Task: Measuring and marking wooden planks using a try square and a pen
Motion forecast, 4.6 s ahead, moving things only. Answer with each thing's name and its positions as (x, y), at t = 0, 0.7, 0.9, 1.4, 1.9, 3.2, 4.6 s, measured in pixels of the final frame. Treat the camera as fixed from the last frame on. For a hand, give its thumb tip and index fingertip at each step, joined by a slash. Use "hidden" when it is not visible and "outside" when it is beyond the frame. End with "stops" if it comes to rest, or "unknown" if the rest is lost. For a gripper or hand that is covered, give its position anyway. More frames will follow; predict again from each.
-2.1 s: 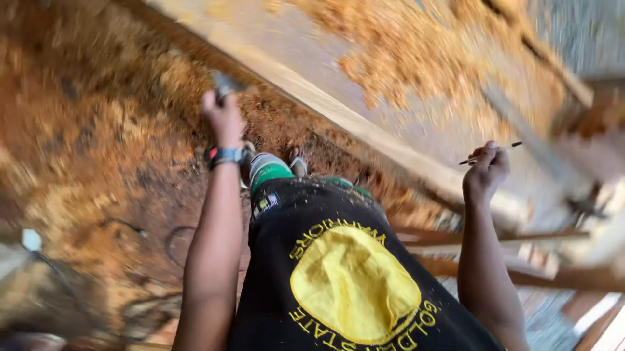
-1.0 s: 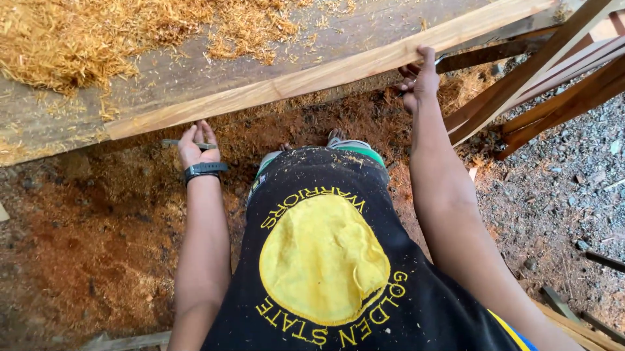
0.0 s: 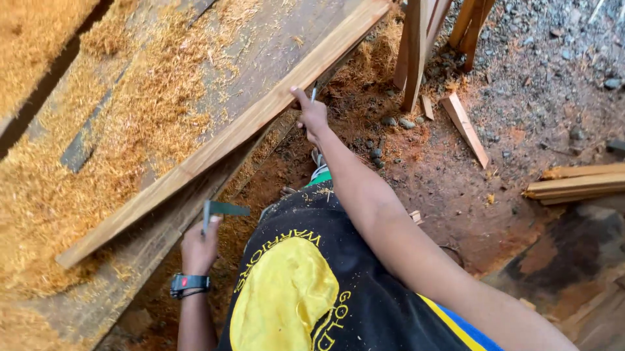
metal try square: (217, 209) (368, 25) (375, 16) (377, 11) (379, 9) (378, 10) (252, 181)
ballpoint pen: (313, 95) (433, 74) (425, 68) (415, 47) (407, 32) (420, 16) (251, 75)
wooden plank with reddish end: (229, 138) (260, 108) (267, 99) (286, 84) (290, 77) (293, 76) (242, 131)
left hand: (219, 219)/(221, 226) (362, 32)/(363, 25) (370, 25)/(369, 18) (375, 19)/(372, 13) (374, 18)/(371, 11) (372, 21)/(373, 13) (254, 201)/(248, 194)
right hand: (290, 88)/(295, 103) (431, 63)/(413, 66) (422, 59)/(410, 60) (414, 37)/(402, 36) (412, 22)/(397, 22) (432, 4)/(404, 7) (266, 116)/(250, 89)

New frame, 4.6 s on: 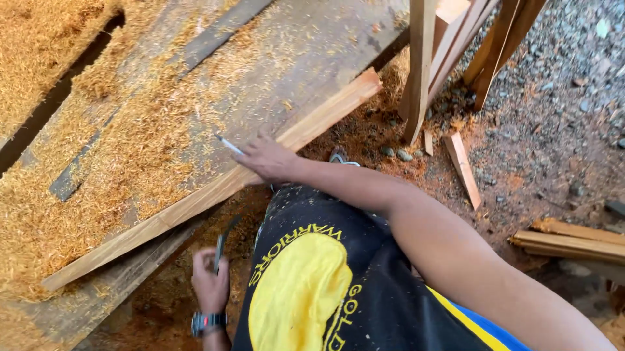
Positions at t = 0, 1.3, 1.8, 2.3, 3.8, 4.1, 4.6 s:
metal try square: (224, 237) hidden (299, 80) (216, 151) (247, 146) (252, 148) (254, 148)
ballpoint pen: (230, 145) (291, 119) (417, 86) (408, 120) (337, 214) stops
wooden plank with reddish end: (220, 187) (116, 177) stops
right hand: (238, 189)/(229, 155) (271, 156)/(271, 119) (388, 108)/(405, 78) (396, 124)/(391, 114) (330, 208)/(325, 201) (329, 209)/(323, 202) (332, 212)/(326, 206)

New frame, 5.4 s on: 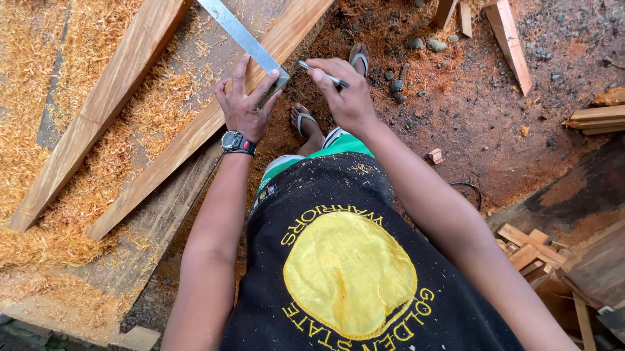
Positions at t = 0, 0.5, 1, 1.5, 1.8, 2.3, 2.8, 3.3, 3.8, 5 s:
metal try square: (251, 45) (249, 43) (246, 41) (245, 40) (242, 37) (229, 33) (240, 64) (236, 62) (224, 50) (211, 39)
ballpoint pen: (323, 75) (292, 61) (297, 63) (284, 60) (279, 52) (308, 55) (250, 20) (196, 78) (202, 73) (206, 85)
left hand: (280, 91)/(276, 70) (280, 91)/(276, 71) (280, 92)/(276, 72) (279, 91)/(276, 72) (279, 92)/(276, 72) (265, 98)/(260, 82) (281, 90)/(290, 93) (270, 78)/(282, 62) (269, 77)/(282, 63) (269, 74)/(278, 59)
right hand: (316, 73)/(307, 63) (283, 64)/(275, 52) (284, 64)/(283, 62) (275, 67)/(268, 55) (272, 58)/(263, 42) (303, 52)/(297, 53) (240, 36)/(245, 40) (200, 100)/(208, 101) (210, 96)/(219, 92) (221, 110)/(231, 98)

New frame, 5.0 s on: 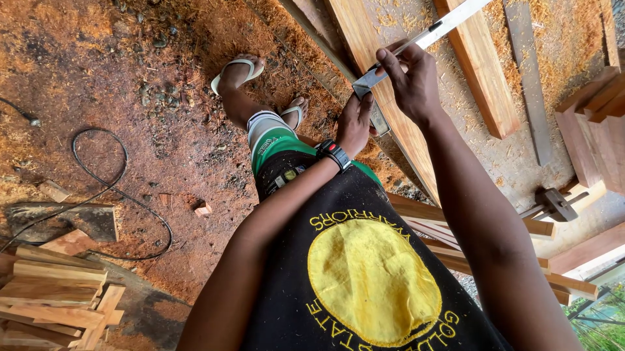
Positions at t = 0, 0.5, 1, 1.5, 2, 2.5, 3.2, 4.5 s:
metal try square: (415, 44) (416, 44) (416, 44) (415, 44) (416, 42) (415, 44) (417, 43) outside
ballpoint pen: (406, 44) (405, 44) (404, 46) (402, 44) (400, 45) (396, 49) (397, 49) (355, 41)
long light wooden plank: (368, 54) (368, 54) (368, 54) (368, 54) (368, 54) (368, 54) (368, 54) outside
left hand: (372, 97)/(373, 102) (371, 97)/(373, 99) (371, 97)/(373, 98) (370, 97)/(372, 100) (369, 97)/(371, 100) (368, 97)/(370, 99) (367, 96)/(364, 109) outside
right hand: (377, 51)/(377, 62) (375, 52)/(374, 65) (376, 51)/(375, 63) (374, 50)/(374, 65) (374, 51)/(374, 66) (369, 58)/(371, 69) (373, 57)/(375, 65) (334, 53)/(355, 14)

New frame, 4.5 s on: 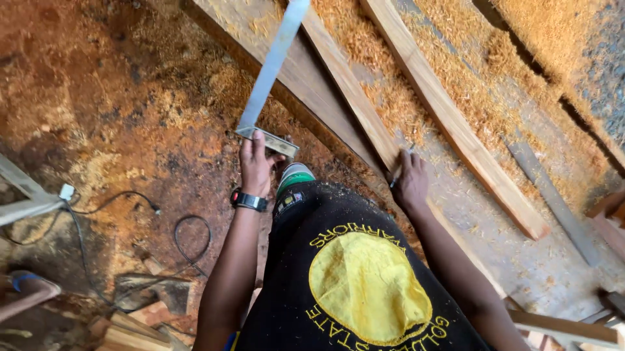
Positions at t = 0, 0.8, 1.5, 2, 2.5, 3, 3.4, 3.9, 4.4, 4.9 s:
metal try square: (267, 78) (379, 46) (373, 113) (384, 129) (384, 127) (382, 127) (386, 126) (386, 125) (386, 124) (394, 136)
ballpoint pen: (401, 166) (380, 144) (402, 235) (362, 228) (360, 235) (388, 205) (391, 174) (382, 168) (382, 167) (392, 209)
long light wooden plank: (381, 141) (420, 161) (402, 160) stops
left hand: (258, 129)/(265, 124) (359, 86)/(349, 84) (333, 154)/(347, 154) (348, 147)/(369, 145) (348, 148)/(366, 145) (347, 146)/(365, 145) (349, 145)/(368, 146) (347, 145)/(366, 145) (347, 146)/(366, 146) (355, 157)/(373, 156)
right hand: (386, 173)/(400, 150) (358, 145)/(381, 126) (413, 218)/(397, 224) (372, 210)/(354, 211) (374, 218)/(366, 212) (398, 191)/(391, 178) (392, 164)/(393, 161) (384, 159)/(382, 155) (383, 158)/(384, 151) (398, 200)/(394, 193)

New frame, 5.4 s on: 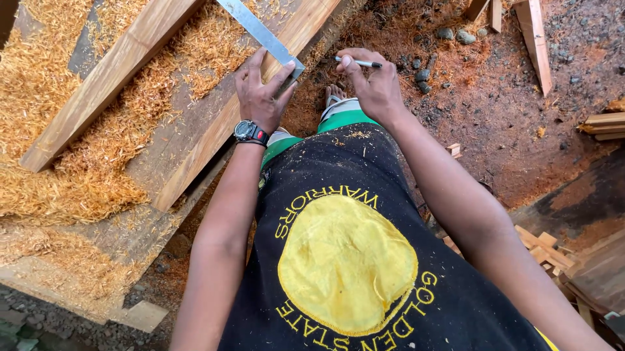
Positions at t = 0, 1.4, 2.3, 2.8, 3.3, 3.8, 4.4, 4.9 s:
metal try square: (266, 37) (257, 35) (255, 40) (180, 136) (170, 191) (155, 129) (145, 140) (142, 144)
ballpoint pen: (357, 62) (306, 50) (331, 60) (270, 88) (164, 136) (144, 162) (134, 187) (143, 190)
left hand: (296, 85)/(291, 64) (291, 86)/(290, 65) (283, 88)/(277, 74) (219, 175)/(222, 176) (202, 200)/(211, 194) (207, 152)/(220, 145) (201, 160)/(213, 151) (200, 165)/(214, 153)
right hand: (342, 58)/(336, 63) (293, 51)/(286, 46) (314, 62)/(306, 62) (253, 97)/(260, 100) (160, 152)/(163, 147) (152, 180)/(153, 172) (147, 203)/(159, 187) (155, 204)/(168, 188)

